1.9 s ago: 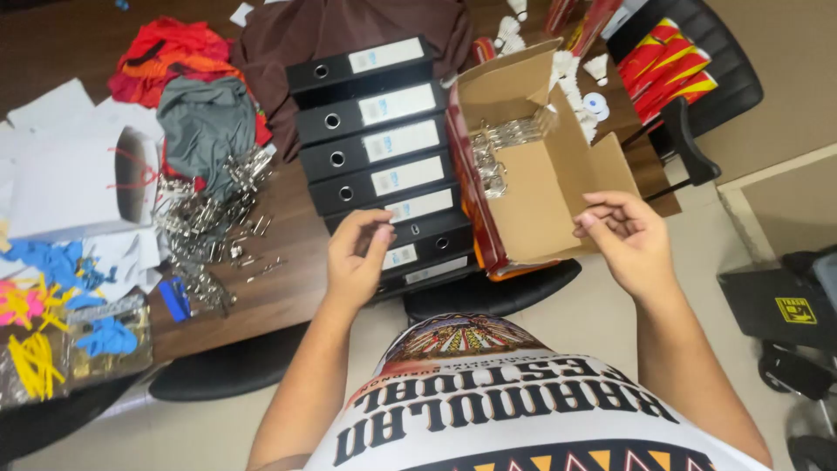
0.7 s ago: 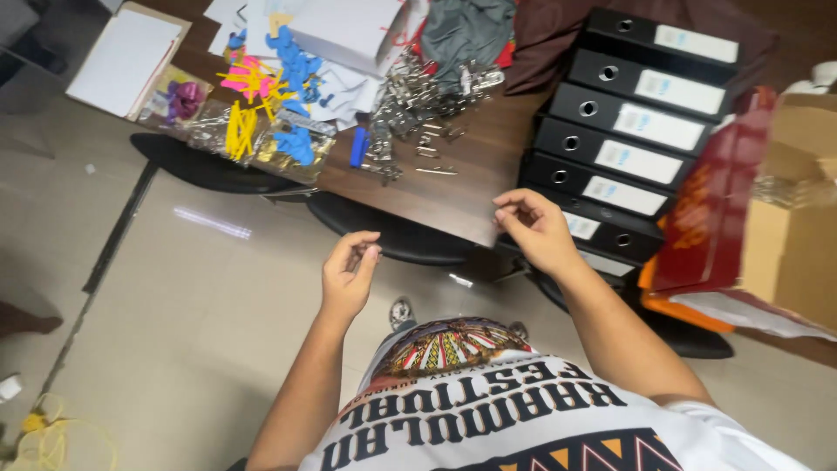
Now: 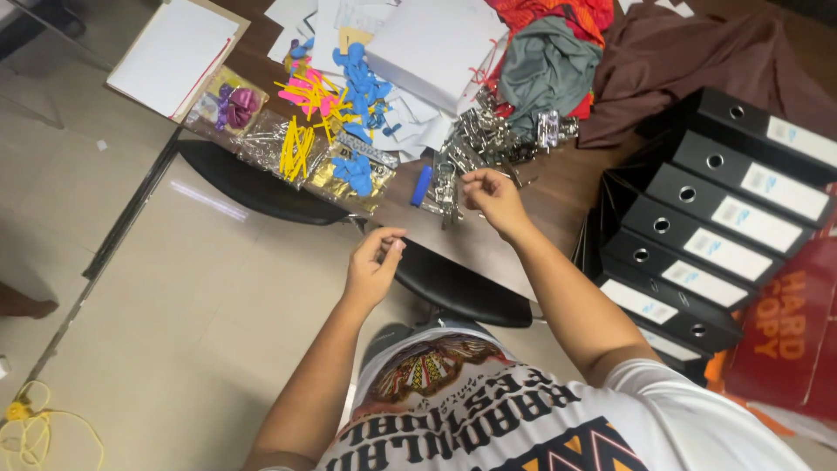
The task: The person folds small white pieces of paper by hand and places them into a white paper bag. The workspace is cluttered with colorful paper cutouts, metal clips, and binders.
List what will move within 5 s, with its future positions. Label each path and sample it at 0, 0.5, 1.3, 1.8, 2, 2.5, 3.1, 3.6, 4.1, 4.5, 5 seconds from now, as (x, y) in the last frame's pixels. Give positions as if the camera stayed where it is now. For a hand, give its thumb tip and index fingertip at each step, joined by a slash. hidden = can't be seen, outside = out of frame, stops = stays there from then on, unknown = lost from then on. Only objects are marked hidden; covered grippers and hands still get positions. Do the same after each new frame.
white paper bag with red handles: (435, 50) (463, 52) (479, 62) (572, 183) (607, 235) (637, 235) (651, 222) (665, 231) stops
left hand: (399, 245)/(402, 232) (409, 211)/(414, 201) (400, 180)/(401, 167) (445, 196)/(452, 159) (491, 229)/(496, 205) (558, 258)/(544, 237) (566, 238)/(543, 223) (489, 232)/(483, 216) (418, 219)/(421, 206) (413, 212)/(417, 200) (404, 204)/(409, 193)
right hand: (468, 189)/(464, 180) (475, 119)/(492, 111) (545, 117)/(545, 120) (618, 223)/(621, 206) (630, 222)/(645, 197) (633, 178)/(635, 165) (628, 203)/(656, 183) (562, 221)/(578, 196) (475, 224)/(477, 210) (460, 221)/(462, 209) (478, 176)/(476, 170)

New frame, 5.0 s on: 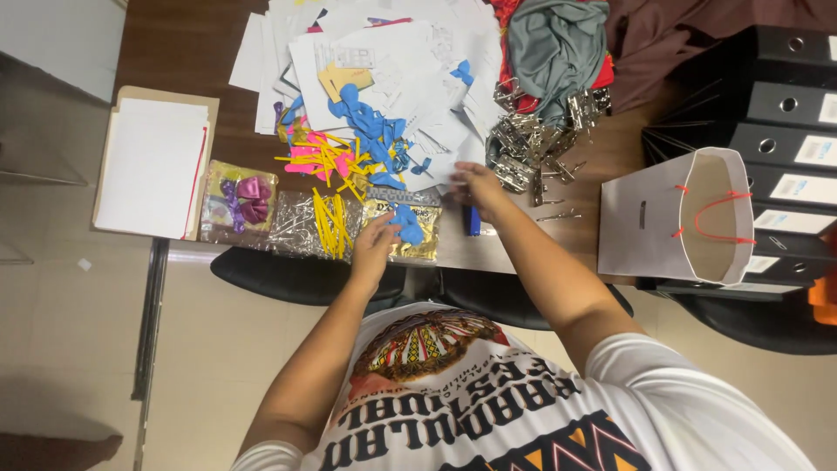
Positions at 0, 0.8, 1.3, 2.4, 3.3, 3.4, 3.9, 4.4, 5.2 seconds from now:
stack of small white papers: hidden (462, 149) (433, 231) (379, 239) (393, 203) (391, 203) (402, 213) (390, 207) (425, 154)
small white paper piece: hidden hidden hidden (469, 134) (434, 205) (421, 209) hidden hidden hidden
left hand: (392, 230)/(393, 216) (359, 228)/(362, 216) (434, 229)/(435, 211) (380, 241)/(384, 233) (389, 212)/(395, 194) (390, 203)/(398, 193) (395, 224)/(401, 203) (383, 219)/(386, 200) (407, 154)/(418, 136)
right hand: (458, 175)/(454, 169) (464, 157)/(472, 160) (453, 218)/(448, 216) (480, 155)/(475, 141) (451, 202)/(455, 193) (434, 208)/(438, 197) (426, 192)/(435, 180) (485, 144)/(497, 119) (505, 148)/(510, 145)

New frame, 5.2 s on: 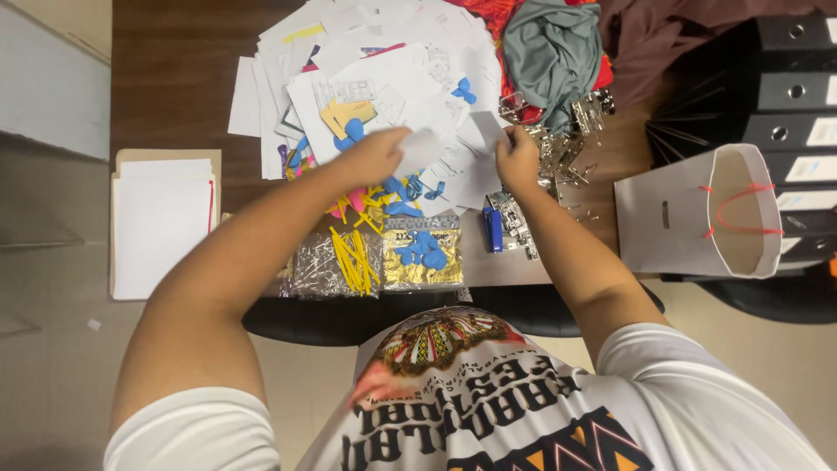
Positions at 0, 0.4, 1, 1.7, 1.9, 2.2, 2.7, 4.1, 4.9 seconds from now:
stack of small white papers: (418, 150) (412, 121) (427, 150) (366, 174) (365, 181) (383, 180) (437, 172) (424, 185) (401, 174)
small white paper piece: (480, 132) (495, 149) hidden hidden hidden hidden hidden hidden hidden
bunch of white paper slips: hidden hidden hidden (457, 139) (457, 139) (472, 136) (492, 175) (460, 182) (475, 141)
left hand: (400, 151)/(410, 134) (406, 131)/(406, 106) (424, 156)/(430, 140) (366, 186)/(363, 165) (367, 193)/(363, 172) (382, 193)/(382, 172) (438, 186)/(443, 165) (427, 208)/(429, 188) (392, 191)/(400, 171)
right hand: (498, 139)/(502, 136) (502, 159)/(503, 157) (445, 166)/(459, 151) (458, 166)/(465, 135) (465, 163)/(465, 135) (467, 148)/(491, 116) (500, 192)/(503, 172) (459, 199)/(457, 184) (478, 163)/(485, 135)

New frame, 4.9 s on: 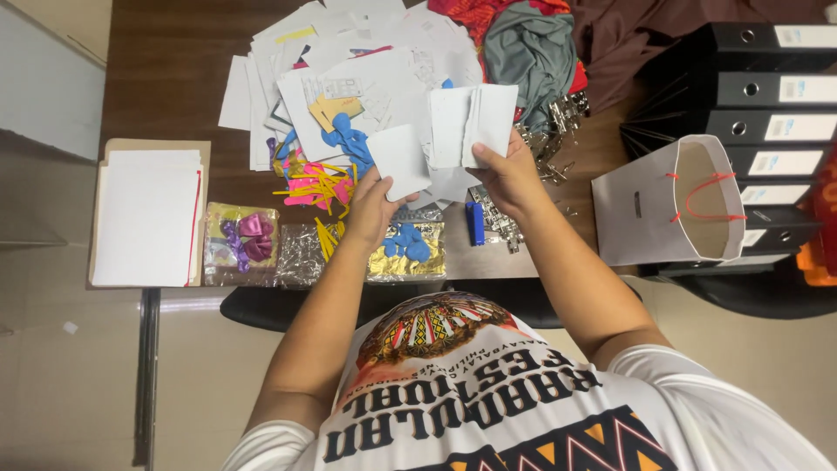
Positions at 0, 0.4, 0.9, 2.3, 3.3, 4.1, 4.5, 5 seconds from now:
stack of small white papers: (399, 161) (405, 161) (422, 166) (415, 173) (413, 169) (438, 175) (440, 177) (412, 171)
bunch of white paper slips: (472, 126) (431, 147) (445, 151) hidden hidden hidden hidden hidden
left hand: (390, 178)/(398, 158) (387, 180)/(392, 168) (408, 187)/(410, 171) (395, 187)/(402, 170) (397, 186)/(399, 168) (427, 189)/(431, 173) (422, 190)/(433, 172) (400, 190)/(404, 169)
right hand: (476, 147)/(482, 121) (430, 169)/(434, 147) (441, 173)/(448, 149) (440, 176)/(441, 158) (445, 168)/(443, 155) (466, 178)/(468, 167) (464, 180)/(469, 160) (449, 170)/(449, 159)

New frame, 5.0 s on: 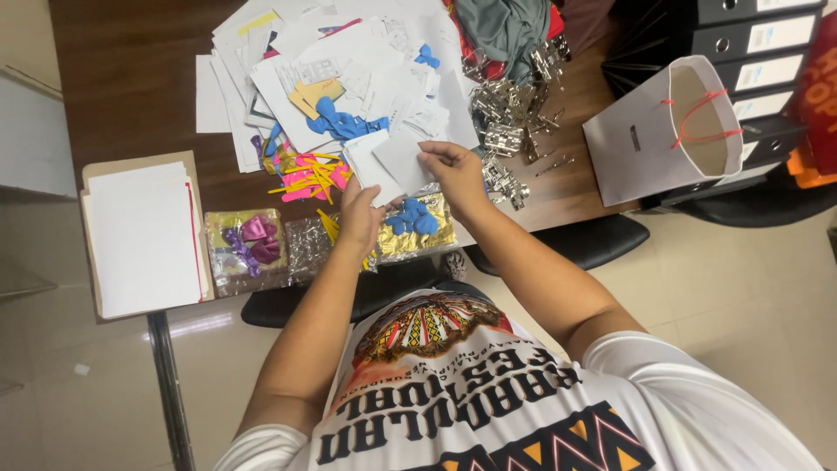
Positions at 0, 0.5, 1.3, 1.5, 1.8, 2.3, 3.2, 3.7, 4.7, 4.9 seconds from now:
white paper bag with red handles: (664, 131) (664, 131) (664, 131) (664, 131) (664, 131) (664, 131) (664, 131) (835, 166) (667, 137) (656, 131)
stack of small white papers: (385, 164) (363, 166) (351, 175) (379, 177) (429, 188) (534, 203) (668, 184) (707, 172) hidden hidden
left hand: (376, 186)/(377, 163) (369, 186)/(364, 166) (360, 199)/(342, 177) (377, 194)/(374, 184) (417, 190)/(421, 183) (517, 200)/(515, 201) (649, 190)/(647, 176) (661, 176)/(658, 161) (583, 182)/(563, 159) (582, 181)/(562, 158)
right hand: (422, 157)/(421, 146) (382, 171)/(391, 147) (360, 185)/(354, 168) (390, 182)/(385, 165) (441, 194)/(437, 175) (549, 202)/(549, 187) (694, 184)/(697, 170) (716, 159)/(709, 137) (545, 140)/(543, 140) (537, 144)/(542, 145)

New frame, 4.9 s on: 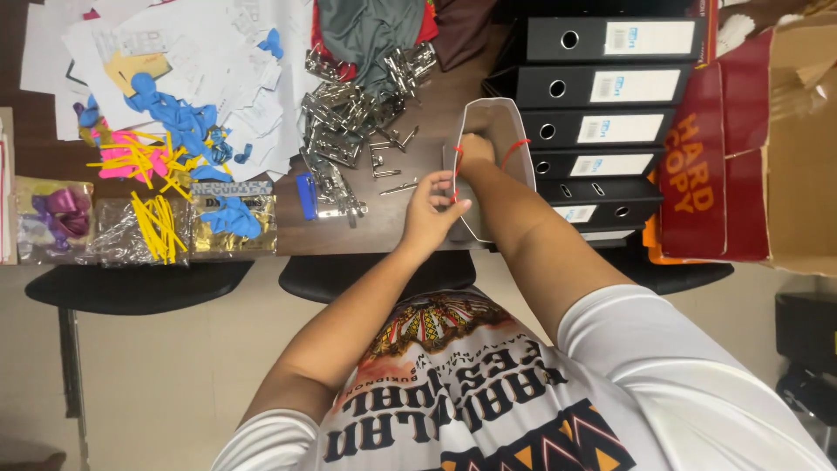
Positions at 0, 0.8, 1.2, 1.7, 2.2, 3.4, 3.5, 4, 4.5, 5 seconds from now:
white paper bag with red handles: (489, 167) (487, 178) (482, 171) (496, 169) (497, 171) (410, 178) stops
left hand: (467, 203)/(451, 175) (462, 221)/(450, 189) (462, 214)/(447, 186) (466, 207)/(452, 180) (468, 208)/(453, 181) (388, 215)/(374, 197) (369, 220)/(357, 202) (240, 224)/(241, 208) (197, 195)/(200, 183) (188, 184)/(195, 170)
right hand: (453, 151)/(459, 154) (456, 159)/(469, 148) (453, 162)/(457, 157) (459, 176)/(462, 170) (457, 186)/(457, 180) (438, 191)/(432, 179) (412, 197)/(408, 186) (290, 202)/(284, 190) (251, 193)/(244, 182) (263, 140)/(256, 128)

